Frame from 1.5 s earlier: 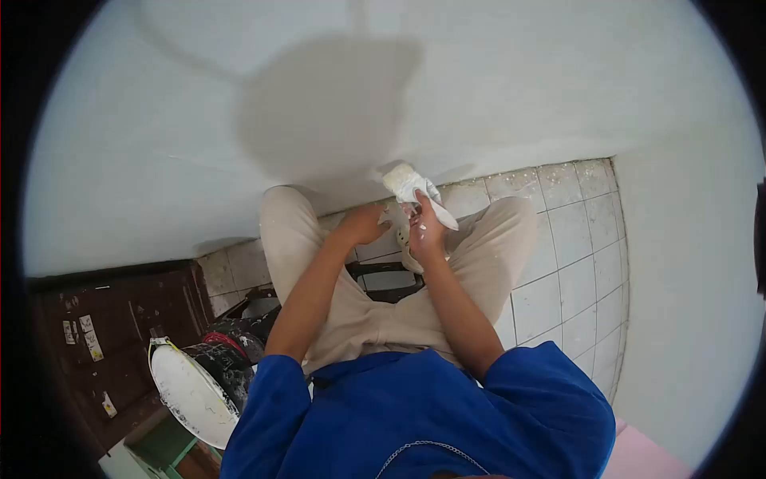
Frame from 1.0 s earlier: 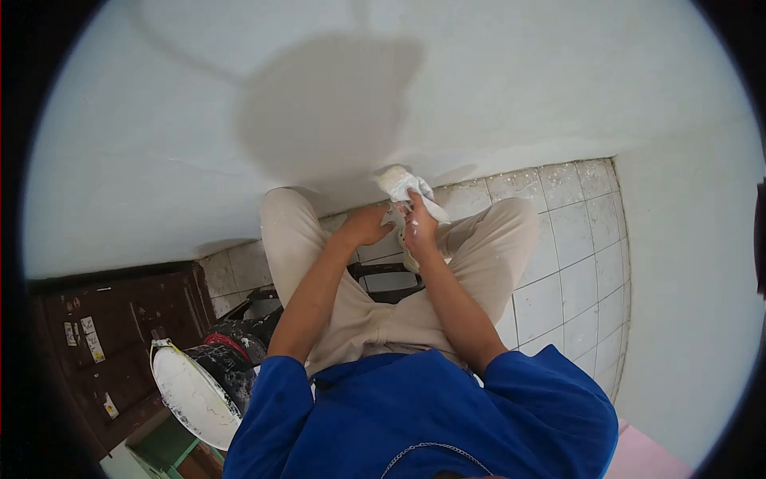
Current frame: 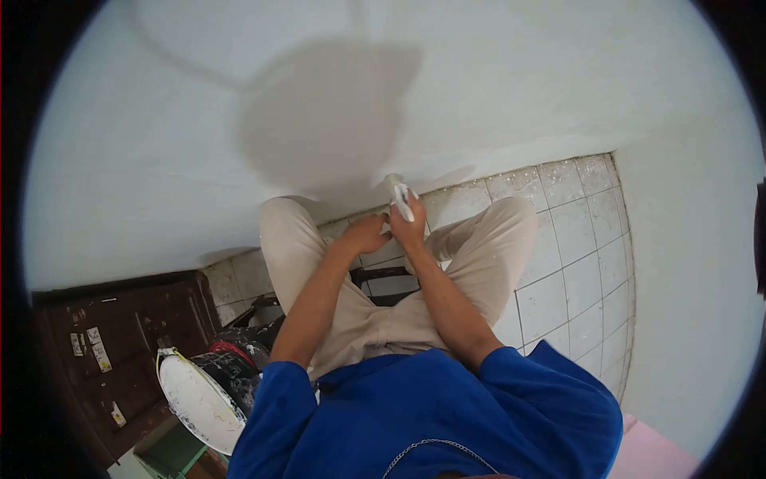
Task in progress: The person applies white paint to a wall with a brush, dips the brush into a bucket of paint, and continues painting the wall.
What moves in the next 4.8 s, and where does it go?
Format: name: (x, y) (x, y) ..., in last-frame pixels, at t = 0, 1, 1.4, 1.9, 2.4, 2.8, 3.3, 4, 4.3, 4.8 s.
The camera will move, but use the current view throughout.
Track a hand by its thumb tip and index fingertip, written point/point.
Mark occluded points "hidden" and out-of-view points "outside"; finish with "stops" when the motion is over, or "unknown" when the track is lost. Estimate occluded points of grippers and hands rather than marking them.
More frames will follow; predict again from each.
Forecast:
white paintbrush: (400, 195) (406, 191) (395, 197) (402, 195) (414, 188) (423, 185) (422, 186) (440, 183) (434, 187) (442, 177)
right hand: (397, 201)/(399, 190) (400, 198)/(405, 183) (391, 207)/(395, 192) (395, 208)/(398, 190) (408, 198)/(415, 181) (418, 193)/(421, 180) (420, 191)/(423, 180) (432, 190)/(436, 180) (426, 191)/(433, 176) (446, 174)/(451, 169)

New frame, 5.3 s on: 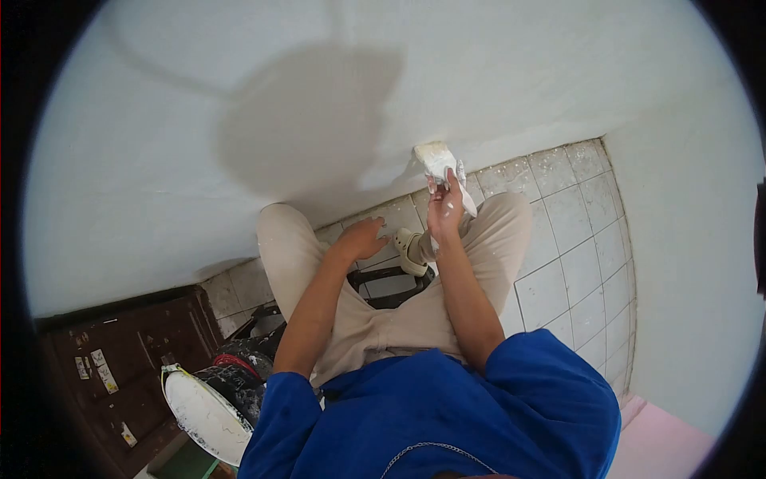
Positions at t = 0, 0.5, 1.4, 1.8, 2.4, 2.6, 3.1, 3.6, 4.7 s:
white paintbrush: (443, 168) (449, 164) (416, 194) (444, 154) (420, 158) (399, 200) (396, 176) (418, 162) (423, 183)
right hand: (449, 172)/(448, 166) (458, 169)/(454, 163) (424, 188)/(423, 188) (459, 169)/(453, 157) (426, 170)/(432, 157) (402, 193)/(406, 189) (403, 184)/(416, 167) (430, 173)/(433, 159) (432, 177)/(429, 176)

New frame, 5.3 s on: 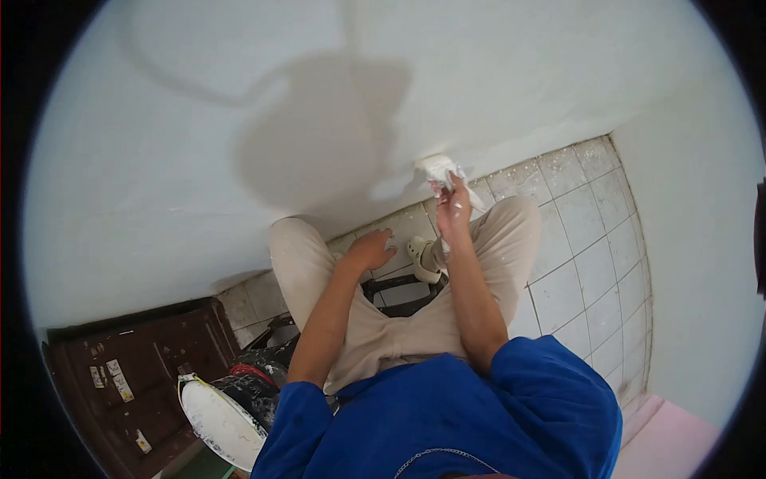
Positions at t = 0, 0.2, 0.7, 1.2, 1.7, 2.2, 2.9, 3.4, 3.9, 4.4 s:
white paintbrush: (445, 174) (463, 173) (457, 182) (445, 187) (441, 175) (445, 173) (443, 184) (433, 183) stops
right hand: (449, 175)/(447, 169) (472, 176)/(470, 170) (462, 183)/(463, 179) (452, 183)/(451, 180) (442, 175)/(442, 170) (449, 177)/(448, 170) (450, 185)/(452, 180) (438, 182)/(440, 175) (439, 187)/(440, 182) (442, 180)/(442, 176)

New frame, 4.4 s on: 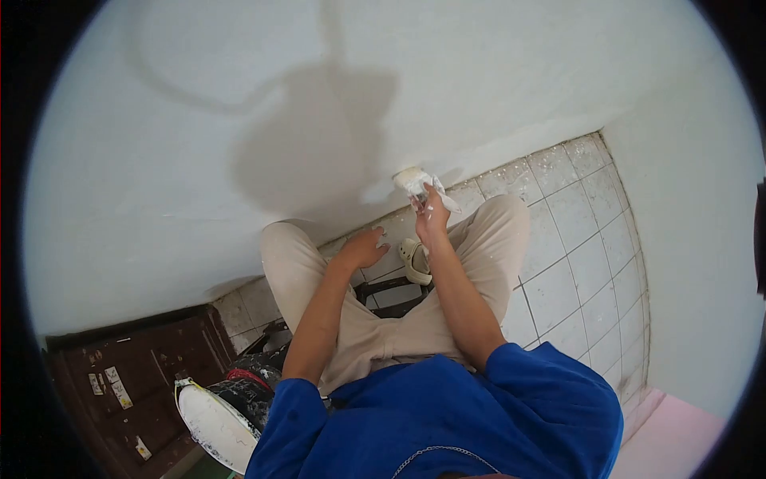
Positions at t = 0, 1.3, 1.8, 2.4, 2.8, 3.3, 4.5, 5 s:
white paintbrush: (421, 186) (454, 181) (444, 177) (452, 169) (452, 169) (447, 175) (449, 178) (453, 171)
left hand: (387, 248)/(382, 234) (388, 246)/(380, 233) (392, 238)/(386, 228) (393, 236)/(387, 229) (392, 233)/(386, 226) (391, 235)/(385, 225) stops
right hand: (428, 182)/(428, 178) (460, 179)/(457, 177) (455, 175)/(450, 171) (460, 172)/(455, 169) (461, 172)/(457, 165) (459, 175)/(454, 172) (456, 175)/(454, 179) (455, 169)/(457, 169)

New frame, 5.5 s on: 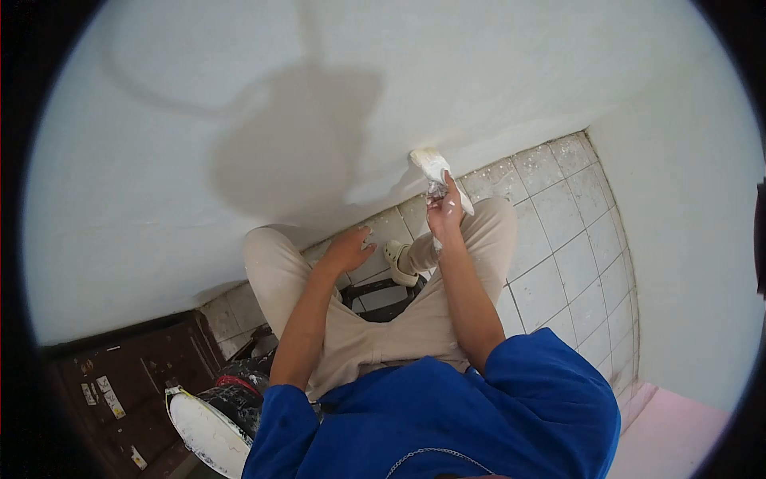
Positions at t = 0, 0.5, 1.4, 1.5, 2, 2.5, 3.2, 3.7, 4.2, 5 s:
white paintbrush: (437, 171) (445, 173) (442, 182) (435, 174) (436, 171) (440, 168) (441, 169) (425, 179) (424, 181) (403, 204)
right hand: (446, 173)/(442, 172) (453, 174)/(450, 175) (448, 180)/(445, 183) (443, 173)/(439, 177) (444, 169)/(439, 171) (450, 170)/(445, 170) (447, 171)/(443, 172) (427, 178)/(424, 181) (428, 184)/(429, 186) (408, 197)/(410, 199)

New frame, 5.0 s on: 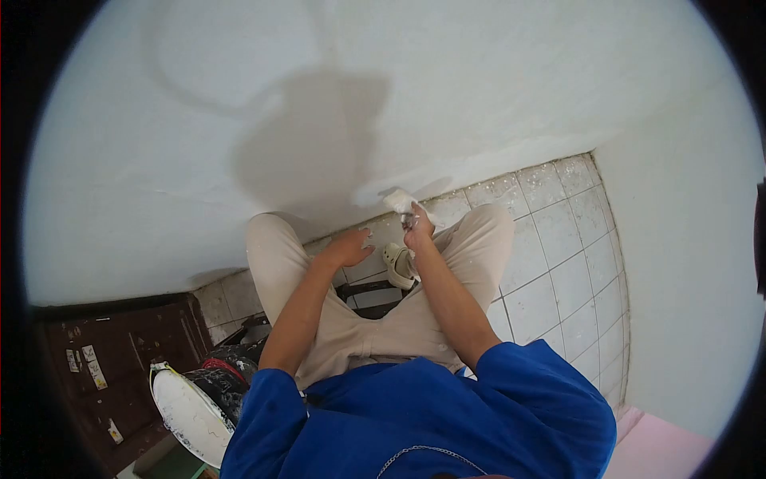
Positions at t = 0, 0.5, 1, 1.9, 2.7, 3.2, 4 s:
white paintbrush: (407, 206) (411, 182) (423, 171) (406, 191) (413, 195) (410, 192) (408, 188)
right hand: (413, 199)/(414, 201) (419, 189)/(419, 188) (436, 178)/(431, 174) (411, 190)/(412, 191) (421, 195)/(421, 196) stops

